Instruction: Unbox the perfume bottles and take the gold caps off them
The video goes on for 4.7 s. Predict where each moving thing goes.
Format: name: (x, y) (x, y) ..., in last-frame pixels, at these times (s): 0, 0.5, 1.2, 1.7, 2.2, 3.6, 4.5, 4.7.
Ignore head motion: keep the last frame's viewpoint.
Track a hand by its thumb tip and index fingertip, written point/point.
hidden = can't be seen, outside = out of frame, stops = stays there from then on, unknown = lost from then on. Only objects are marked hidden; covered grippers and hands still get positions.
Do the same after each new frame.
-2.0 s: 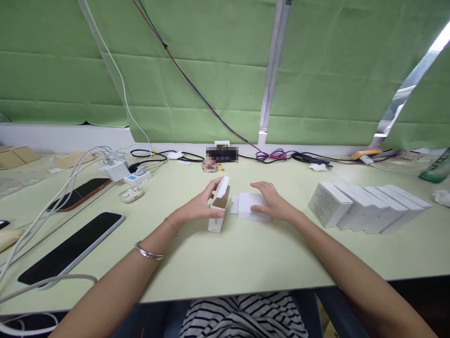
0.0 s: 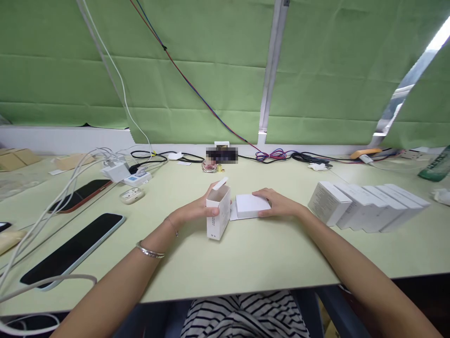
left hand: (219, 211)/(225, 182) (224, 210)/(220, 177) (216, 198)/(231, 194) (220, 200)/(236, 202) stops

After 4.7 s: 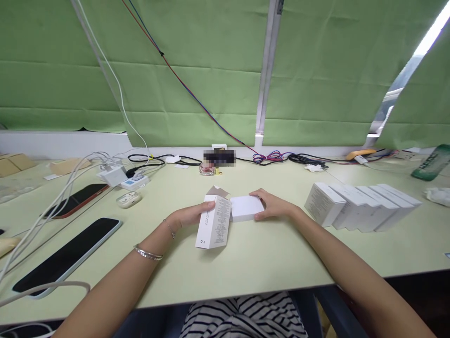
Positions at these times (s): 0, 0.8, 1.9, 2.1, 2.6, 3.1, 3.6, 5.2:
white perfume carton with open lid: (214, 222) (213, 222) (213, 221) (213, 222) (210, 218) (214, 201) (226, 214) (222, 209)
white cardboard inner sleeve: (246, 207) (246, 208) (246, 208) (246, 208) (246, 207) (256, 178) (218, 178) (221, 197)
left hand: (217, 203)/(232, 207) (216, 203)/(232, 207) (216, 203)/(231, 209) (216, 203)/(231, 210) (207, 201)/(227, 191) (221, 211)/(214, 178) (233, 217)/(230, 187) (229, 221)/(233, 197)
right hand: (255, 220)/(249, 196) (255, 221)/(250, 199) (255, 221)/(247, 195) (255, 221)/(246, 196) (255, 221)/(247, 196) (262, 189)/(257, 175) (221, 195)/(227, 172) (226, 207)/(229, 182)

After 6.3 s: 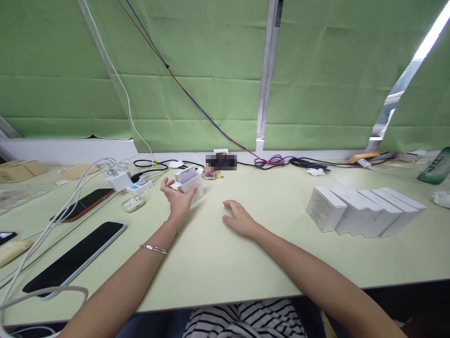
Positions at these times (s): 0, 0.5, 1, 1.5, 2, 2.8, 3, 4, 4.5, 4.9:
pink perfume bottle with gold cap: (210, 174) (212, 172) (213, 171) (222, 172) (239, 192) (239, 197) (239, 196) (244, 203) stops
right hand: (224, 217)/(223, 205) (240, 196)/(240, 191) (240, 194)/(241, 190) (243, 193)/(244, 189) (244, 199)/(245, 183) (246, 205)/(243, 197) (251, 196)/(250, 193) (248, 193)/(244, 192) (246, 197)/(242, 191) (247, 199)/(242, 191)

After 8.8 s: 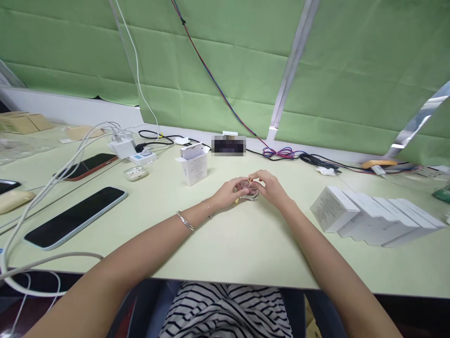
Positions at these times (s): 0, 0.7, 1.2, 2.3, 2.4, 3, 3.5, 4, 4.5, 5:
left hand: (251, 190)/(252, 181) (250, 190)/(252, 181) (250, 190)/(251, 180) (251, 190)/(252, 180) (251, 190)/(252, 180) (251, 190)/(252, 180) (250, 190)/(251, 180) (250, 190)/(252, 180) (250, 191)/(252, 180) (243, 198)/(241, 178)
right hand: (253, 182)/(249, 181) (253, 182)/(249, 181) (252, 182)/(250, 181) (252, 181)/(250, 182) (252, 182)/(250, 182) (252, 182)/(251, 182) (252, 182)/(250, 182) (252, 182)/(250, 182) (253, 184)/(248, 178) (247, 196)/(248, 188)

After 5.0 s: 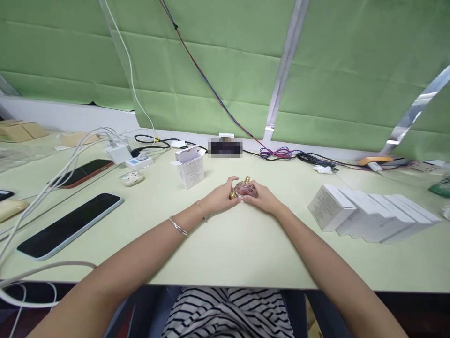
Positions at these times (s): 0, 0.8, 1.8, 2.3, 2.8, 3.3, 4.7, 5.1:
white perfume carton with open lid: (191, 169) (191, 169) (191, 169) (185, 160) (190, 160) (236, 179) (246, 191) (247, 191)
pink perfume bottle with gold cap: (245, 190) (241, 191) (246, 187) (263, 179) (262, 179) (273, 164) (249, 182) (249, 181)
left hand: (240, 200)/(238, 179) (240, 184)/(232, 174) (219, 173)/(207, 166) (194, 161)/(170, 161) (198, 168)/(186, 160) (235, 191)/(232, 179) (247, 204)/(247, 192) (246, 203)/(246, 190)
right hand: (244, 198)/(245, 190) (239, 201)/(242, 195) (247, 191)/(247, 171) (264, 181)/(264, 166) (262, 181)/(265, 166) (272, 171)/(290, 158) (248, 194)/(248, 168) (248, 192)/(246, 174)

